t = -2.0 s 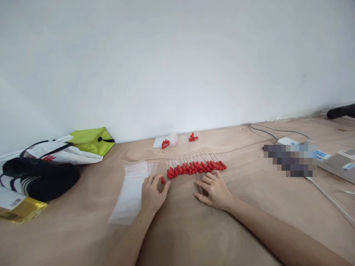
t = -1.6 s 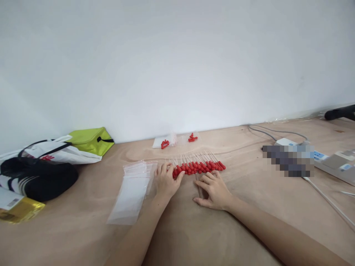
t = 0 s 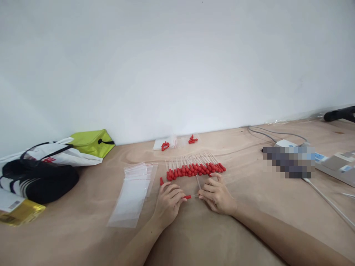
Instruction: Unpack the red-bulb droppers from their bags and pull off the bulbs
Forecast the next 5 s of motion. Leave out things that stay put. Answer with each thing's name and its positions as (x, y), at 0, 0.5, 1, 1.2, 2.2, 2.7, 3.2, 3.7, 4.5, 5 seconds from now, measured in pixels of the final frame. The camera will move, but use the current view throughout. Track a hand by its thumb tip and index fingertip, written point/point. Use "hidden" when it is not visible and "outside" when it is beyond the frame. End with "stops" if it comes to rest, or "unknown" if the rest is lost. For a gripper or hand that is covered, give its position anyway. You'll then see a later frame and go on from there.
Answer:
red rubber bulb: (187, 197) (187, 197) (184, 195) (168, 184) hidden hidden (159, 183) stops
clear glass dropper tube: (197, 196) (197, 195) (198, 193) (202, 182) (202, 184) stops
red rubber bulb: hidden hidden hidden hidden (169, 174) (174, 186) (186, 195) (188, 197) (191, 202) (190, 202)
clear glass dropper tube: hidden hidden hidden hidden hidden (189, 183) (198, 194) (197, 195) (198, 201) (197, 201)
left hand: (186, 196)/(187, 199) (183, 197)/(187, 202) (180, 195)/(184, 199) (168, 187)/(170, 183) (172, 175)/(168, 176) (170, 187)/(170, 185) (182, 195)/(183, 196) (188, 198)/(189, 197) (188, 200)/(189, 206) (187, 201)/(189, 207)
right hand: (201, 196)/(200, 197) (200, 196)/(200, 197) (202, 193)/(198, 193) (206, 187)/(201, 185) (201, 188)/(201, 183) (209, 186)/(208, 176) (202, 193)/(197, 189) (201, 197)/(197, 195) (201, 201)/(199, 202) (202, 202)/(199, 202)

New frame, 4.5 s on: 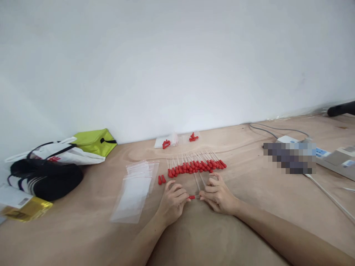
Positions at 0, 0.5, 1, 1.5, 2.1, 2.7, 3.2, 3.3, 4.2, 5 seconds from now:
red rubber bulb: (191, 197) (191, 197) (190, 196) (155, 175) (157, 179) stops
clear glass dropper tube: (199, 197) (198, 197) (197, 197) (206, 178) hidden hidden hidden hidden hidden hidden
red rubber bulb: hidden hidden hidden hidden hidden (180, 170) (178, 167) (181, 179) (190, 193) (166, 178)
clear glass dropper tube: hidden hidden hidden hidden hidden hidden (179, 155) (190, 168) (198, 193) (208, 175)
left hand: (189, 196)/(190, 201) (188, 197)/(190, 203) (186, 195)/(188, 201) (155, 178)/(156, 173) (160, 179)/(155, 176) (185, 168)/(182, 169) (177, 171)/(176, 172) (176, 182)/(176, 182) (187, 194)/(190, 196) (164, 181)/(166, 176)
right hand: (202, 197)/(200, 198) (203, 197)/(200, 197) (204, 197)/(199, 196) (209, 181)/(206, 182) (196, 193)/(196, 181) (205, 180)/(202, 174) (206, 181)/(202, 173) (205, 184)/(204, 169) (202, 193)/(199, 194) (211, 179)/(206, 177)

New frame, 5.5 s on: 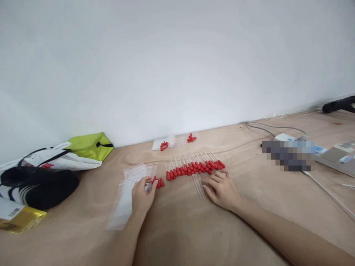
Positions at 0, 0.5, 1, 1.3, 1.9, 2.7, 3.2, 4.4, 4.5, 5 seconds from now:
red rubber bulb: hidden hidden (176, 172) (180, 191) (191, 195) (158, 178) (155, 180) hidden hidden hidden
clear glass dropper tube: hidden hidden hidden (193, 187) (198, 194) (208, 176) (204, 186) hidden hidden hidden
left hand: (155, 181)/(152, 179) (178, 181)/(176, 179) (180, 170)/(179, 171) (176, 193)/(177, 192) (192, 198)/(194, 191) (159, 182)/(160, 176) (160, 179)/(156, 177) (188, 190)/(188, 190) (191, 192)/(191, 188) (191, 195)/(191, 198)
right hand: (206, 185)/(204, 184) (200, 200)/(199, 182) (206, 184)/(203, 177) (205, 191)/(202, 173) (201, 195)/(197, 194) (213, 181)/(208, 180) (204, 189)/(204, 182) (203, 188)/(198, 186) (203, 189)/(199, 189) (203, 194)/(203, 196)

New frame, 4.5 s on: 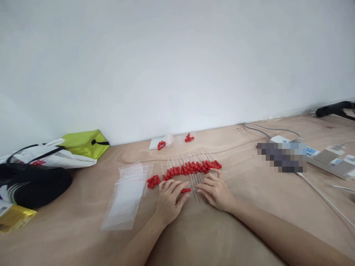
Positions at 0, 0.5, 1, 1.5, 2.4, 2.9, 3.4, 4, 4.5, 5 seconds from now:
red rubber bulb: (186, 191) (187, 196) (187, 196) (150, 178) hidden hidden hidden hidden hidden hidden
clear glass dropper tube: (197, 190) (196, 195) (196, 195) (206, 176) (203, 185) hidden hidden hidden hidden hidden
red rubber bulb: hidden (164, 179) (164, 179) (164, 179) (164, 178) (158, 174) (185, 193) (185, 193) (164, 181) (144, 178)
clear glass dropper tube: hidden hidden hidden (162, 168) (162, 162) (162, 159) (196, 189) (196, 193) (207, 179) (210, 179)
left hand: (187, 192)/(188, 188) (187, 195)/(187, 198) (184, 194)/(187, 200) (151, 179)/(152, 173) (163, 181)/(161, 182) (157, 180)/(156, 179) (177, 192)/(180, 194) (186, 193)/(185, 196) (163, 184)/(165, 182) (146, 179)/(142, 178)
right hand: (199, 189)/(195, 189) (199, 194)/(199, 196) (200, 193)/(200, 197) (212, 179)/(207, 179) (203, 187)/(202, 181) (203, 184)/(203, 176) (200, 189)/(195, 182) (200, 192)/(198, 193) (209, 181)/(205, 181) (215, 181)/(211, 182)

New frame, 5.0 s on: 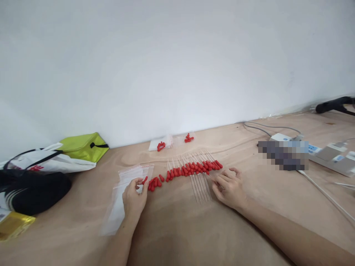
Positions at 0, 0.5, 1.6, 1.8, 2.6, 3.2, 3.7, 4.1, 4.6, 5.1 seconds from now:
red rubber bulb: hidden (164, 180) (184, 193) (185, 193) (185, 199) (183, 198) (141, 180) (142, 181) (143, 183) (144, 185)
clear glass dropper tube: hidden hidden (197, 191) (197, 191) (196, 197) (196, 196) (207, 181) hidden hidden hidden
left hand: (146, 181)/(142, 180) (169, 179)/(165, 179) (179, 195)/(182, 196) (180, 195)/(182, 194) (184, 198)/(184, 203) (176, 195)/(179, 198) (141, 181)/(139, 177) (157, 181)/(154, 179) (165, 179)/(164, 180) (165, 190)/(166, 187)
right hand: (216, 181)/(212, 183) (209, 184)/(205, 180) (200, 191)/(196, 184) (199, 191)/(196, 189) (201, 197)/(201, 198) (203, 195)/(202, 196) (206, 183)/(204, 184) (198, 191)/(198, 187) (195, 201)/(196, 188) (204, 185)/(201, 178)

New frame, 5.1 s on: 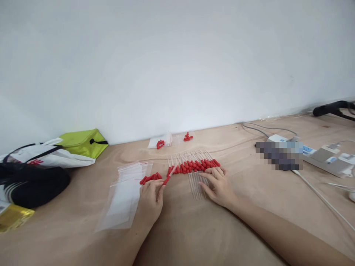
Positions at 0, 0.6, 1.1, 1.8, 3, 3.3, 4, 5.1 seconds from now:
red rubber bulb: (167, 180) (183, 190) (184, 195) (183, 196) (145, 180) hidden hidden hidden
clear glass dropper tube: (174, 169) (195, 189) (194, 194) (194, 194) (211, 177) (211, 177) (207, 176) hidden
red-bulb glass dropper: hidden hidden hidden hidden (168, 175) (168, 175) (166, 173) (182, 184)
left hand: (163, 186)/(164, 184) (180, 195)/(183, 191) (182, 194)/(183, 198) (179, 195)/(182, 201) (151, 178)/(150, 177) (169, 179)/(167, 178) (166, 176)/(166, 176) (175, 189)/(178, 186)
right hand: (202, 182)/(199, 175) (197, 187)/(195, 188) (197, 191)/(196, 193) (198, 192)/(198, 195) (214, 179)/(212, 182) (216, 179)/(213, 182) (210, 179)/(208, 182) (200, 190)/(198, 177)

